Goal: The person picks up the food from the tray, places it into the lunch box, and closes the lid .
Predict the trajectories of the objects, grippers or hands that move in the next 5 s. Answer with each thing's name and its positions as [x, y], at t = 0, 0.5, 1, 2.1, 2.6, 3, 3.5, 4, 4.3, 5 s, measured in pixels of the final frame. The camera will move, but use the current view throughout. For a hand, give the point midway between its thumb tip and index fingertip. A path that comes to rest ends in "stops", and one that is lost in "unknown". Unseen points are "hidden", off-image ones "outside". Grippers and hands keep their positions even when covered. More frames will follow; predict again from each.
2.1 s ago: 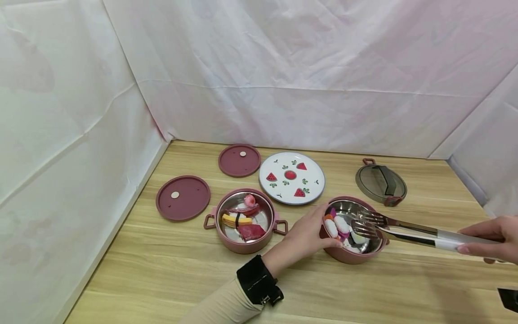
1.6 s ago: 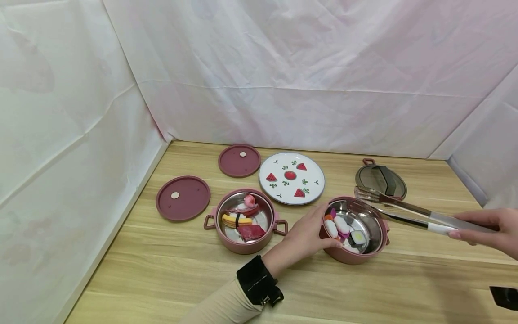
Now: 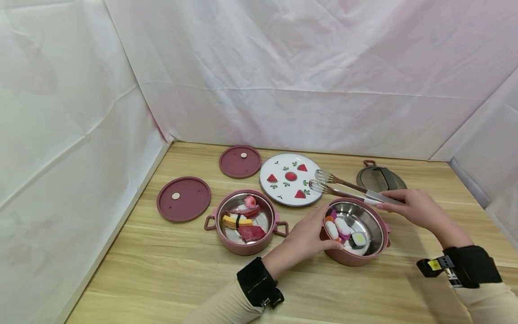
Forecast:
left hand: [338, 224] [338, 224] [338, 224] [338, 224] [338, 224] [338, 223] [332, 215] [274, 171] [217, 158] [158, 175]
right hand: [381, 201] [376, 205] [374, 210] [374, 202] [360, 223] [360, 230] stops

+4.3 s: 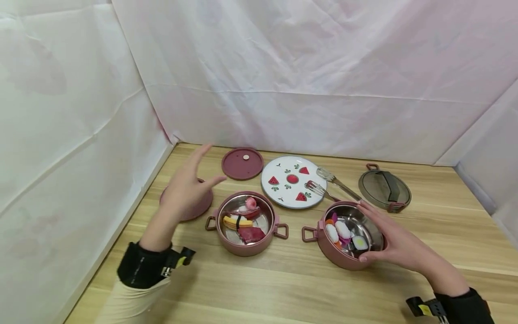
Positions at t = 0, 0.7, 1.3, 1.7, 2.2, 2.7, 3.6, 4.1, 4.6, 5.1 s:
round maroon lid: [194, 205] [194, 205] [186, 199] [186, 199] [184, 193] [209, 182] [306, 219] [328, 227] [340, 228] [356, 223]
left hand: [217, 159] [161, 175] [159, 201] [159, 205] [156, 196] [183, 179] [280, 200] [302, 207] [316, 208] [339, 217]
right hand: [359, 232] [359, 232] [359, 233] [358, 232] [358, 232] [358, 232] [359, 231] [361, 233] [363, 233] [379, 229]

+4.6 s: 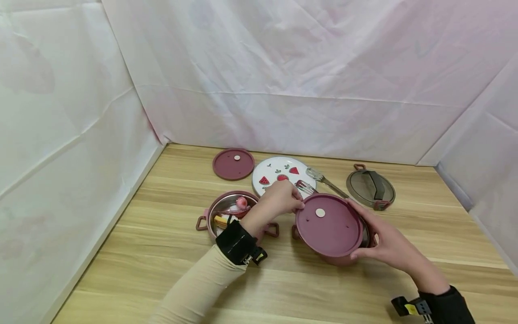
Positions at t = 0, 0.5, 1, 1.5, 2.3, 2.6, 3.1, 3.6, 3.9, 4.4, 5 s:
round maroon lid: [329, 225] [344, 219] [345, 225] [344, 227] stops
left hand: [305, 206] [327, 214] [327, 223] [327, 224] [346, 228] unknown
right hand: [351, 229] [365, 226] [365, 232] [365, 231] [344, 219] [343, 219] [344, 221] stops

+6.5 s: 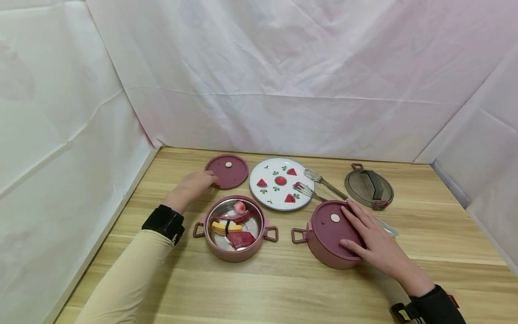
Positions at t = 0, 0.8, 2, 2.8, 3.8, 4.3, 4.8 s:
round maroon lid: [227, 171] [222, 175] [236, 206] [236, 221] stops
left hand: [215, 189] [209, 186] [213, 224] [213, 243] [229, 214] [229, 216] unknown

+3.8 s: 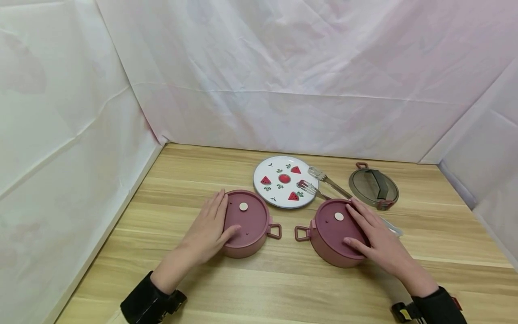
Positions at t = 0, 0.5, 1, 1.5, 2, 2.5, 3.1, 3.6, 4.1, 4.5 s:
right hand: [346, 224] [346, 224] [348, 217] [294, 207] [244, 206] [243, 209] stops

